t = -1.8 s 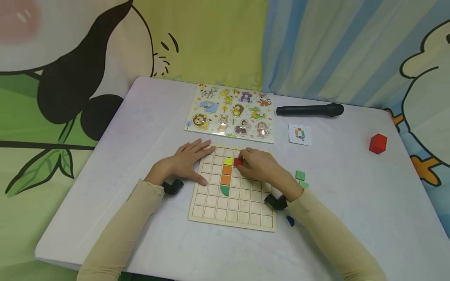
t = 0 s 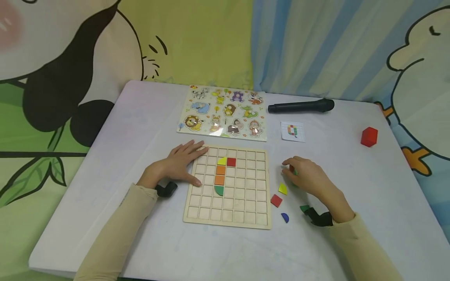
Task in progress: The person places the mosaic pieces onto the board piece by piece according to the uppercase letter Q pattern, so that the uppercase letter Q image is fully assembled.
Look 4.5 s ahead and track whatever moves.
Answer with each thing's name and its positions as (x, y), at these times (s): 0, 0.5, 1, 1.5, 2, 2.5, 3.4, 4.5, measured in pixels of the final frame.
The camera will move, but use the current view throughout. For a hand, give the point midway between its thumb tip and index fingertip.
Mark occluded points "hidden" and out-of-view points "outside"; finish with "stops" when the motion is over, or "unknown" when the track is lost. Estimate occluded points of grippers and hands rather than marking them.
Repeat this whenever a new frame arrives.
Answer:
yellow quarter-circle tile: (283, 189) (283, 189) (283, 188) (282, 187) (279, 182) (259, 170) (242, 163) (240, 163)
right hand: (282, 171) (287, 184) (282, 192) (281, 191) (277, 185) (256, 173) (238, 164) (243, 165)

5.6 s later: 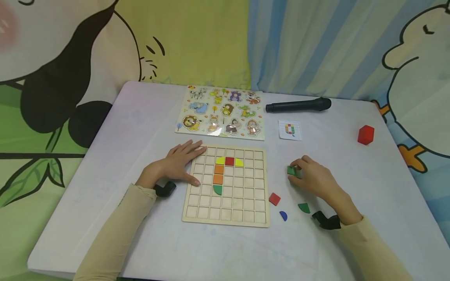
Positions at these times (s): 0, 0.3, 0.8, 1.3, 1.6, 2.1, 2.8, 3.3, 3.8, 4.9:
green square tile: (291, 170) (291, 170) (290, 170) (279, 168) (269, 169) (247, 170) (239, 171) stops
right hand: (290, 174) (292, 175) (290, 174) (280, 173) (269, 173) (247, 173) (238, 174) (238, 174) (241, 172) (288, 174)

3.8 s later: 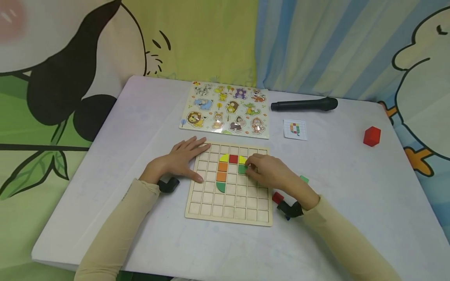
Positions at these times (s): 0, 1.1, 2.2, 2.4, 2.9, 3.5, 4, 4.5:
green square tile: (304, 180) hidden (301, 179) (296, 177) (282, 174) (258, 174) (243, 178) (242, 179)
right hand: (245, 170) (292, 174) (300, 183) (295, 182) (282, 179) (255, 178) (241, 182) (240, 183)

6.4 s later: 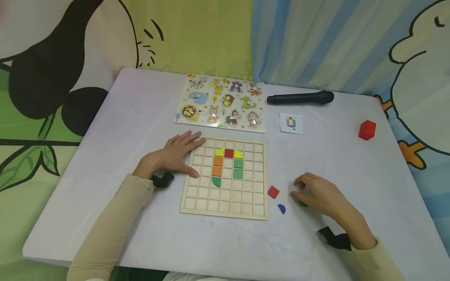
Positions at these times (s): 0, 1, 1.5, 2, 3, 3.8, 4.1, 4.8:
green quarter-circle tile: (303, 203) (305, 195) (304, 190) (302, 188) (275, 181) (243, 183) (238, 183) (235, 183)
right hand: (292, 193) (301, 199) (301, 195) (300, 193) (272, 187) (238, 188) stops

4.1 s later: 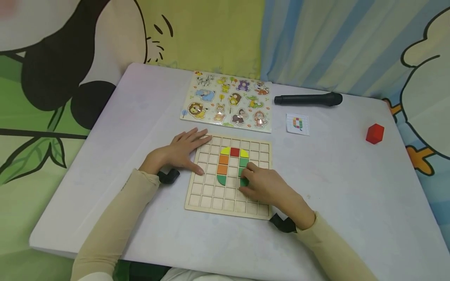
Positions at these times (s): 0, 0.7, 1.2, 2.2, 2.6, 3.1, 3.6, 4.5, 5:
red square tile: hidden hidden hidden (281, 189) (274, 186) (256, 184) (243, 182) (231, 181) (231, 181)
right hand: (240, 187) (242, 185) (259, 183) (279, 194) (273, 191) (256, 189) (241, 185) (230, 183) (243, 182)

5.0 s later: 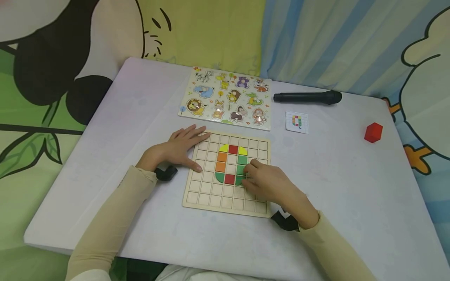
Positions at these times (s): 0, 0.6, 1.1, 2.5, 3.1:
blue semicircle tile: (285, 208) (285, 208) (285, 208) (289, 194) (265, 194)
right hand: (242, 180) (268, 189) (283, 203) (288, 199) (266, 199)

